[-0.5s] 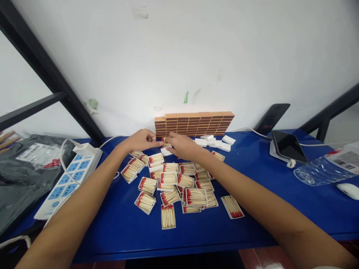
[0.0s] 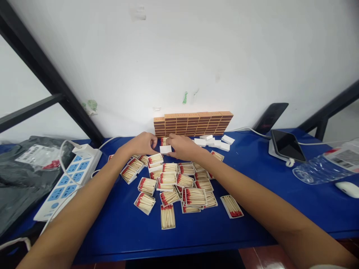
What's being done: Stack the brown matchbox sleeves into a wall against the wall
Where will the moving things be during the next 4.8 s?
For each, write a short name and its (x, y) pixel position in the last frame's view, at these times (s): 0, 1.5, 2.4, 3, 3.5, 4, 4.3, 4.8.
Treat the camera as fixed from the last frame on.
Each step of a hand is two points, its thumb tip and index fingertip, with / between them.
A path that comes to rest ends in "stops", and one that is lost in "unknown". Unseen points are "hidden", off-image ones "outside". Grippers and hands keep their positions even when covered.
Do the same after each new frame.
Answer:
left hand: (158, 154)/(152, 149) (162, 155)/(155, 150) (160, 154)/(159, 153) (156, 155)/(156, 151) (162, 154)/(157, 150) (162, 154)/(157, 152) stops
right hand: (169, 154)/(169, 147) (169, 151)/(170, 151) (166, 150)/(169, 150) (166, 156)/(170, 154) (170, 153)/(172, 150) (166, 149)/(169, 150) (167, 148)/(171, 149) (155, 166)/(154, 162)

